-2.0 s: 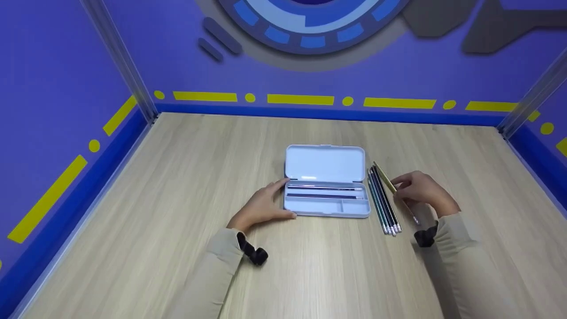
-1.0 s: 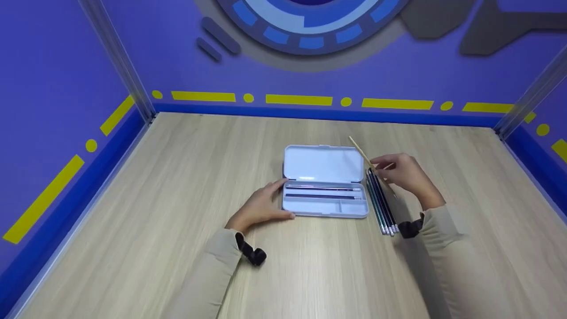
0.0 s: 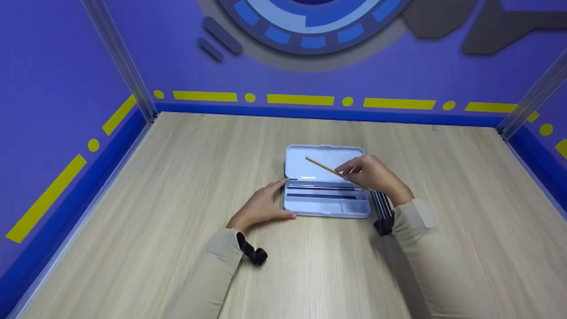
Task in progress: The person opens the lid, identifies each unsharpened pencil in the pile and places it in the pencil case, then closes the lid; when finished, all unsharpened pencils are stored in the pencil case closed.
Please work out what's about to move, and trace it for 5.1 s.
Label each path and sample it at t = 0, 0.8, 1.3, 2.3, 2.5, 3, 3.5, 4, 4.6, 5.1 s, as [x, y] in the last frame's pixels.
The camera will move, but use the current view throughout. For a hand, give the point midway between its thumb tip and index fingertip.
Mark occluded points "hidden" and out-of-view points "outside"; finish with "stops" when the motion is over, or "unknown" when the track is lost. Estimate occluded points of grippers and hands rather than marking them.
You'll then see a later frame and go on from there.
yellow pencil: [338, 174] [330, 182] [325, 189] stops
right hand: [343, 179] [334, 185] [334, 186] [366, 185] [372, 186] [382, 190] [387, 193] [393, 194] stops

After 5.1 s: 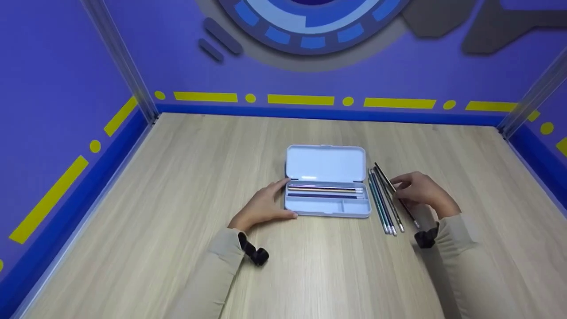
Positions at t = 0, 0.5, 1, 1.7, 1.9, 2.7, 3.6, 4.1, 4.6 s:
dark brown pencil: [396, 194] [389, 182] [374, 170] [345, 168] [339, 170] [325, 193] stops
right hand: [394, 192] [389, 181] [376, 172] [348, 171] [341, 174] [334, 184] [361, 181] [381, 183] [388, 194]

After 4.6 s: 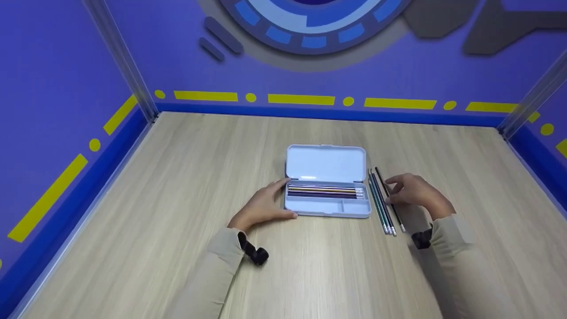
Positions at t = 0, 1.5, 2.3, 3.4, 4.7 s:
black pencil: [391, 199] [387, 177] [360, 160] [330, 179] [325, 190]
right hand: [388, 195] [389, 178] [364, 165] [335, 184] [332, 194]

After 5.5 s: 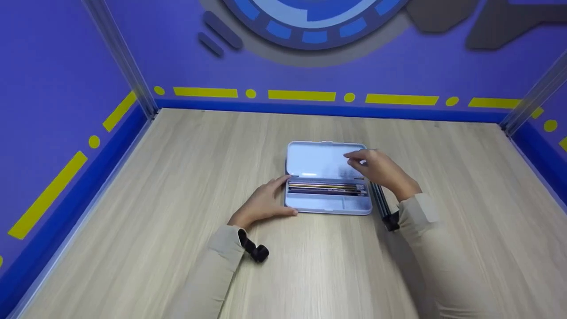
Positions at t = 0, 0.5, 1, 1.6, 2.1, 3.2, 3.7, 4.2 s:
light blue hinged pencil case: [328, 178] [328, 178] [328, 178] [327, 178] [329, 182] [327, 192] stops
right hand: [350, 165] [349, 152] [346, 151] [349, 152] [353, 163] [346, 199] [342, 208] [341, 208]

